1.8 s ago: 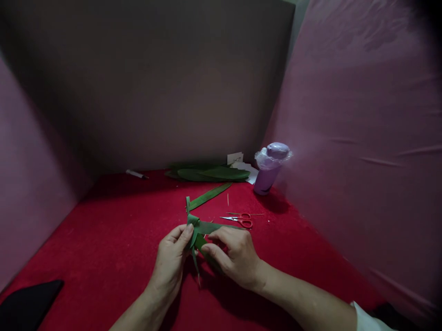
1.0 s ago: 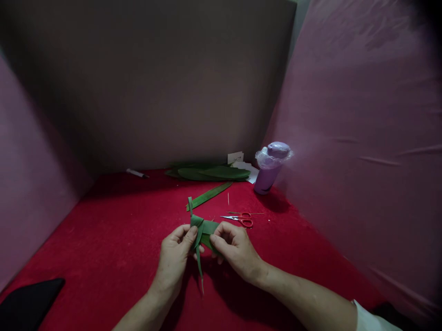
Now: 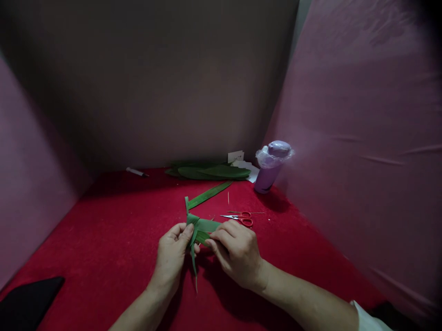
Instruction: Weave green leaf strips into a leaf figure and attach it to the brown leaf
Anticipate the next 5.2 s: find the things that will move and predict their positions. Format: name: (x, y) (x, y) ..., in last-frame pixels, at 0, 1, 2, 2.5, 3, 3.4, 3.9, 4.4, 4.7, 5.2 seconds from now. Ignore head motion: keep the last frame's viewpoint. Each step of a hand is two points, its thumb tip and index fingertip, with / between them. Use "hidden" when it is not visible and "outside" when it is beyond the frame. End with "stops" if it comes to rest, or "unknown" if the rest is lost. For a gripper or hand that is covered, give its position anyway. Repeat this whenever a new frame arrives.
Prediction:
woven green leaf figure: (200, 230) (201, 229) (210, 236) (207, 235) (200, 227) (200, 230) (204, 231) (208, 232) (210, 236) (210, 237)
left hand: (195, 226)/(196, 232) (196, 226)/(198, 232) (210, 239)/(214, 243) (206, 236)/(210, 235) (196, 225)/(198, 230) (197, 227)/(198, 232) (205, 232)/(208, 232) (211, 238)/(215, 229) (213, 240)/(216, 229) (213, 241)/(216, 236)
right hand: (211, 241)/(211, 242) (214, 236)/(214, 237) (232, 228)/(229, 218) (229, 232)/(222, 225) (217, 229)/(215, 226) (213, 238)/(213, 239) (210, 238)/(214, 243) (215, 233)/(219, 240) (215, 233)/(216, 241) (214, 233)/(215, 243)

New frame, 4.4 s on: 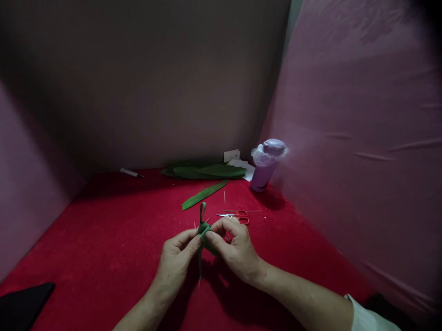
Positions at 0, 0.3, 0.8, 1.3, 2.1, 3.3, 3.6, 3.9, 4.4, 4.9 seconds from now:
woven green leaf figure: (204, 233) (205, 237) (205, 237) (206, 240) (206, 240) (203, 238) (205, 238) (204, 240) (195, 238) (196, 238)
left hand: (206, 238)/(210, 229) (208, 240)/(211, 229) (208, 241)/(212, 236) (208, 240)/(211, 239) (207, 240)/(208, 242) (204, 234)/(207, 231) (207, 239)/(209, 233) (206, 236)/(208, 237) (194, 228)/(197, 231) (195, 230)/(198, 232)
right hand: (210, 233)/(214, 240) (210, 233)/(211, 241) (210, 232)/(211, 243) (210, 232)/(212, 244) (209, 232)/(214, 246) (207, 235)/(211, 246) (208, 233)/(212, 243) (207, 235)/(211, 248) (208, 243)/(201, 238) (206, 242)/(207, 243)

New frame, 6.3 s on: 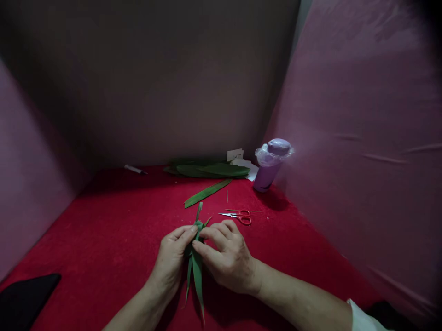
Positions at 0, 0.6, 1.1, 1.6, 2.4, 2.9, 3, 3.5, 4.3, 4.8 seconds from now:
woven green leaf figure: (198, 238) (205, 238) (205, 240) (206, 239) (206, 236) stops
left hand: (199, 229)/(200, 230) (204, 233)/(209, 231) (205, 231)/(209, 242) (204, 232)/(209, 239) (214, 245)/(213, 236) (210, 239)/(211, 239) (210, 239)/(211, 239) (208, 239)/(211, 237) (211, 237)/(213, 232) (210, 240)/(214, 231)
right hand: (204, 248)/(194, 243) (209, 244)/(205, 241) (213, 234)/(212, 239) (214, 233)/(212, 238) (214, 233)/(212, 238) (213, 232)/(209, 235) (213, 232)/(209, 233) (212, 235)/(208, 236) (215, 231)/(212, 233) (216, 231)/(213, 234)

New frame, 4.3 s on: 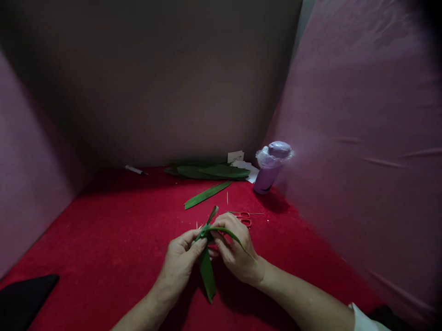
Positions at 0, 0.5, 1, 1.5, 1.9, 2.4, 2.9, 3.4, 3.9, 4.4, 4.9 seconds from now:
left hand: (211, 239)/(214, 234) (211, 242)/(215, 233) (210, 239)/(210, 242) (209, 240)/(210, 240) (211, 239)/(209, 241) (210, 239)/(210, 240) (205, 236)/(208, 238) (197, 228)/(200, 231) (196, 227)/(200, 230) (205, 234)/(208, 241) (207, 237)/(210, 243)
right hand: (216, 233)/(212, 234) (216, 233)/(214, 236) (215, 236)/(209, 234) (215, 240)/(210, 237) (211, 244)/(207, 240) (212, 245)/(206, 238) (210, 247)/(202, 238) (207, 240)/(212, 243) (207, 242)/(205, 243) (217, 231)/(212, 234) (218, 233)/(215, 237)

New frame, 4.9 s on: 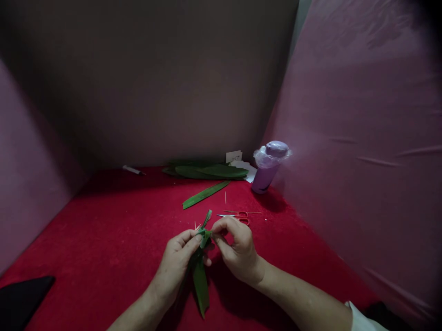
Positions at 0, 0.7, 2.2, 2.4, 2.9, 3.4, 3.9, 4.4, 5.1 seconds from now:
left hand: (205, 236)/(208, 242) (206, 235)/(207, 240) (204, 232)/(202, 231) (205, 234)/(202, 231) (204, 235)/(203, 231) (206, 238)/(206, 234) (204, 239)/(201, 220) (206, 239)/(208, 236) (205, 240)/(205, 248)
right hand: (215, 233)/(213, 237) (209, 240)/(204, 230) (211, 234)/(209, 232) (208, 236)/(209, 234) (214, 232)/(212, 236) (216, 234)/(210, 235) (216, 238)/(211, 239) (215, 236)/(209, 234) (217, 232)/(208, 231)

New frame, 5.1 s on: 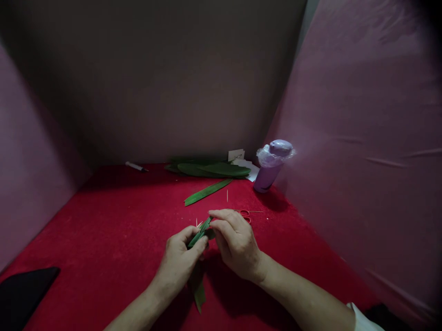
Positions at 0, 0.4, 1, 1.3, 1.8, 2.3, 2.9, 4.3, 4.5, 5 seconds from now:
left hand: (207, 237)/(206, 245) (205, 236)/(206, 245) (204, 235)/(204, 242) (205, 238)/(206, 244) (203, 241)/(205, 247) (200, 239)/(200, 248) (199, 240)/(200, 249) (198, 244)/(193, 254) (199, 243)/(194, 253) (196, 245)/(191, 256)
right hand: (219, 229)/(210, 228) (217, 229)/(209, 228) (219, 232)/(213, 227) (218, 237)/(211, 232) (216, 234)/(207, 229) (216, 231)/(208, 227) (217, 229)/(210, 232) (216, 237)/(207, 236) stops

